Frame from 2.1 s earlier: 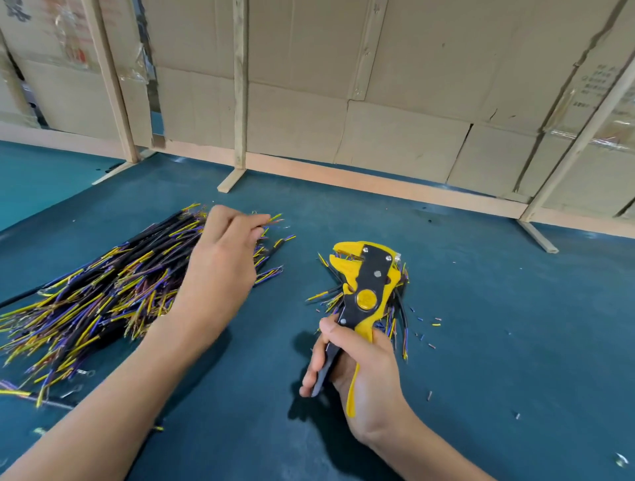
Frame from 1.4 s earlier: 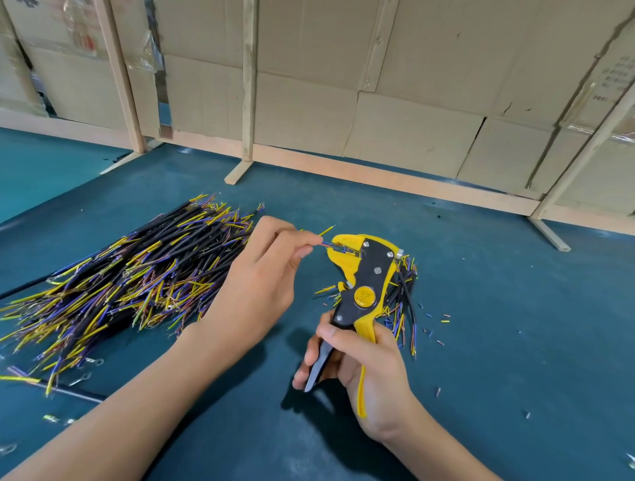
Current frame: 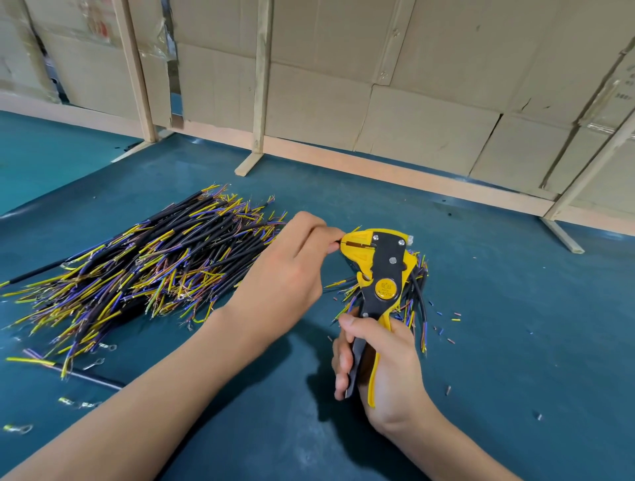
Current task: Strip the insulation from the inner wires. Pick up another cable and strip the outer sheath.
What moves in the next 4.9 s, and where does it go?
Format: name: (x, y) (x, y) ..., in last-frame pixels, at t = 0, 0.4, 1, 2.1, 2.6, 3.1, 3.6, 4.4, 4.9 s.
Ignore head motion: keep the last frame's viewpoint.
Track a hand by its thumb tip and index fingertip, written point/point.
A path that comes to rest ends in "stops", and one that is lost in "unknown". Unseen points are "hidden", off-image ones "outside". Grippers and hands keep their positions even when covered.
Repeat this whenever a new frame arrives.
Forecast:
yellow and black wire stripper: (385, 290) (415, 296) (414, 292) (406, 291) (449, 273) (447, 271) (420, 276) (400, 281) (394, 283)
short black multi-core cable: hidden hidden hidden (321, 253) (315, 289) (314, 282) (301, 270) (308, 256) (306, 256)
left hand: (314, 240)/(329, 233) (307, 246)/(323, 243) (320, 233)/(313, 223) (344, 247)/(344, 236) (355, 288)/(356, 277) (349, 257)/(352, 264) (311, 232)/(314, 218) (334, 238)/(343, 250) (337, 242)/(338, 250)
right hand: (338, 328)/(351, 352) (361, 311)/(361, 336) (360, 307)/(355, 322) (355, 312)/(349, 319) (389, 295)/(382, 276) (394, 291)/(385, 281) (376, 304)/(362, 295) (368, 323)/(346, 313) (364, 327)/(343, 319)

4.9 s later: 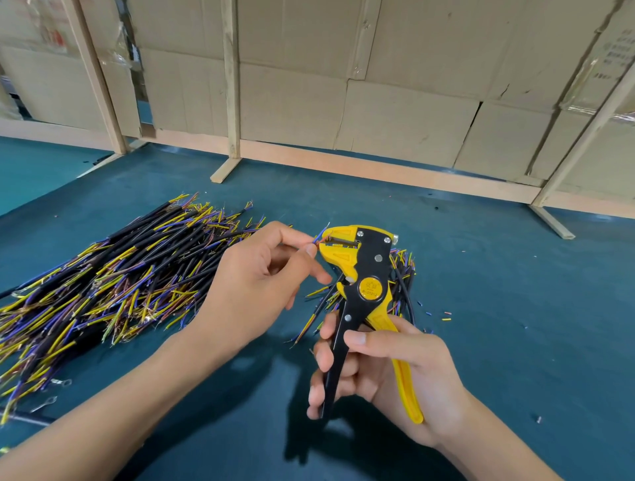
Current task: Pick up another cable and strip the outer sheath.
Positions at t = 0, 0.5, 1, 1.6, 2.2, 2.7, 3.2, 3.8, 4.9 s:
yellow and black wire stripper: (369, 290) (372, 290) (366, 296) (372, 294) (370, 290) (413, 280) (366, 312) (366, 310) (378, 309)
short black multi-core cable: (276, 266) (274, 264) (263, 262) (259, 259) (256, 257) (246, 240) (270, 255) (272, 257) (278, 267)
left hand: (309, 248)/(310, 256) (312, 248)/(308, 252) (307, 260)/(306, 257) (308, 255)/(304, 257) (295, 256)/(296, 255) (283, 233)/(288, 232) (295, 251)/(301, 240) (297, 252)/(307, 240) (302, 260)/(310, 256)
right hand: (338, 341)/(317, 333) (340, 339)/(325, 338) (338, 348)/(324, 347) (336, 350)/(344, 359) (333, 337)/(361, 379) (357, 316)/(358, 331) (322, 364)/(311, 356) (327, 361)/(311, 353) (333, 362)/(350, 379)

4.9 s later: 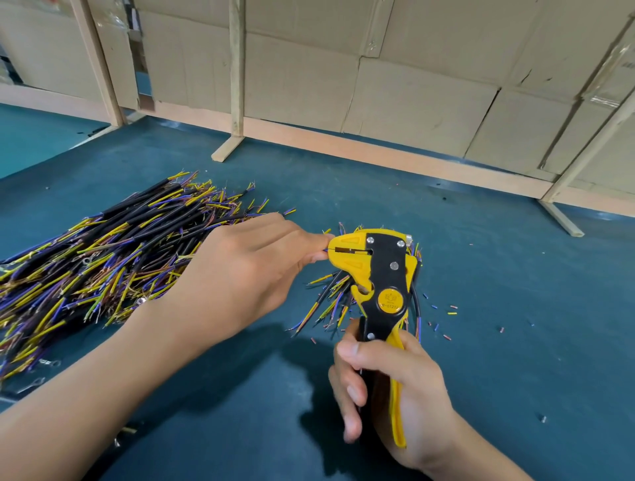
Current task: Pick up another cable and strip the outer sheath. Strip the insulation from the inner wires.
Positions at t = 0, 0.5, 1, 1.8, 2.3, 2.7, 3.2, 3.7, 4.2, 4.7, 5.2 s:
yellow and black wire stripper: (390, 301) (381, 302) (400, 301) (393, 306) (415, 322) (461, 297) (401, 293) (400, 293) (413, 287) stops
short black multi-core cable: (283, 253) (278, 253) (201, 173) hidden hidden hidden hidden hidden hidden hidden hidden
short black multi-core cable: (261, 262) (261, 262) (261, 262) (270, 264) (291, 216) (316, 256) (339, 283) (341, 284) (352, 273) (328, 267) (306, 250)
left hand: (309, 246)/(318, 242) (278, 241)/(309, 245) (231, 140)/(246, 144) (269, 259)/(273, 251) (293, 213)/(319, 179) (314, 229)/(307, 180) (335, 258)/(323, 230) (338, 260)/(331, 234) (357, 285)/(369, 267) (352, 289)/(369, 270) (331, 282)/(362, 271)
right hand: (340, 356)/(357, 374) (332, 351)/(347, 379) (335, 329)/(344, 344) (333, 351)/(336, 353) (346, 347)/(342, 332) (393, 315)/(383, 300) (334, 339)/(333, 323) (338, 339)/(333, 329) (349, 324)/(340, 308) (355, 317)/(341, 301) (342, 327)/(345, 306)

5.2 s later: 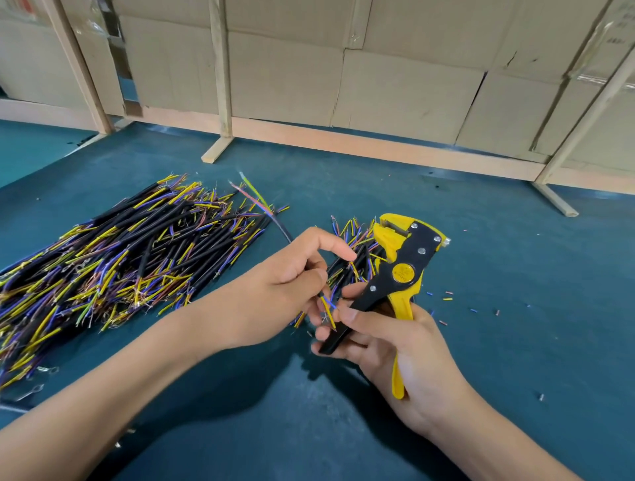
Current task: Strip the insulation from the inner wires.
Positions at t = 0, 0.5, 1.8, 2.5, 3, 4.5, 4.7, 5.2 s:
yellow and black wire stripper: (403, 274) (412, 269) (374, 291) (372, 294) (372, 296) (372, 295) stops
short black multi-core cable: (293, 243) (310, 264) (277, 197) (278, 193) (275, 195) (278, 208) (279, 209) (276, 202)
left hand: (321, 274)/(352, 261) (333, 316)/(355, 267) (312, 238)/(306, 183) (317, 241)/(310, 180) (309, 242)/(313, 177) (313, 242)/(314, 192) (313, 242)/(317, 192) (304, 234)/(317, 187)
right hand: (334, 317)/(336, 297) (343, 313)/(344, 293) (331, 350)/(321, 330) (334, 354)/(320, 335) (333, 357)/(332, 348) (331, 355)/(340, 354) (329, 355)/(337, 352) (333, 348)/(345, 357)

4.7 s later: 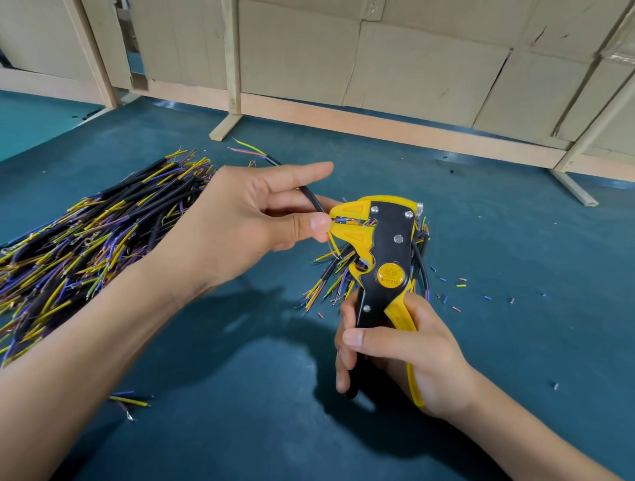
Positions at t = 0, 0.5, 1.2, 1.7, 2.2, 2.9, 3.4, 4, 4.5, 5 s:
short black multi-core cable: (296, 182) (293, 175) (283, 176) (282, 175) (279, 152) (266, 156) (287, 173) (294, 169) (298, 169) (292, 160)
left hand: (331, 218)/(335, 167) (321, 210)/(335, 161) (322, 208)/(329, 186) (320, 203)/(327, 182) (323, 210)/(333, 168) (298, 204)/(311, 174) (321, 200)/(324, 170) (329, 205)/(335, 175) (332, 206)/(337, 170) (331, 211)/(340, 175)
right hand: (345, 336)/(352, 332) (348, 328)/(360, 337) (345, 329)/(332, 317) (346, 330)/(333, 317) (355, 326)/(336, 322) (354, 326)/(335, 321) (359, 325)/(336, 313) (359, 327)/(335, 315) (358, 328)/(337, 315) (353, 335)/(336, 319)

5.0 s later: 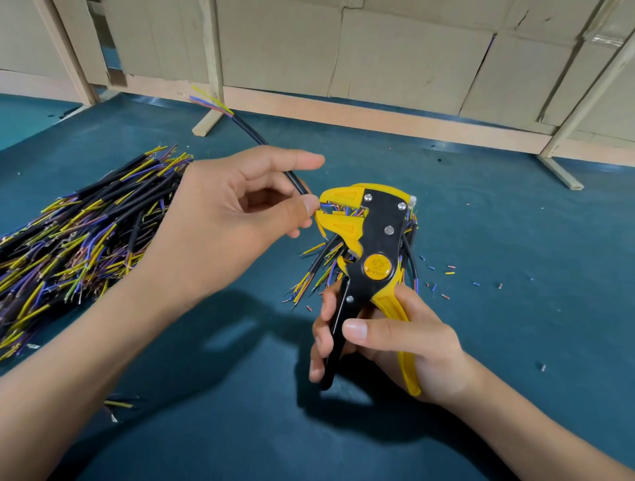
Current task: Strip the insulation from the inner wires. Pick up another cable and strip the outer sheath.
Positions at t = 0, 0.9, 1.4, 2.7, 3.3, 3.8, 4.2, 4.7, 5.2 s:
yellow and black wire stripper: (377, 267) (377, 265) (379, 263) (402, 258) (415, 256) (399, 252) (408, 250) (449, 233) (447, 229)
short black multi-core cable: (270, 151) (260, 141) (264, 140) (219, 119) (250, 139) (280, 217) (285, 225) (309, 255) (313, 255)
left hand: (312, 202)/(321, 164) (308, 197)/(322, 155) (297, 194)/(320, 156) (273, 185)/(285, 142) (309, 210)/(315, 195) (329, 217)/(330, 217) (334, 223)/(334, 223) (357, 262)/(352, 267) (353, 249)/(352, 263)
right hand: (339, 327)/(323, 312) (337, 322)/(339, 328) (337, 323)/(346, 328) (343, 305)/(359, 319) (351, 286)/(346, 276) (349, 289)/(335, 282) (354, 279)/(342, 273) (374, 259)/(374, 242) (370, 259)/(376, 244)

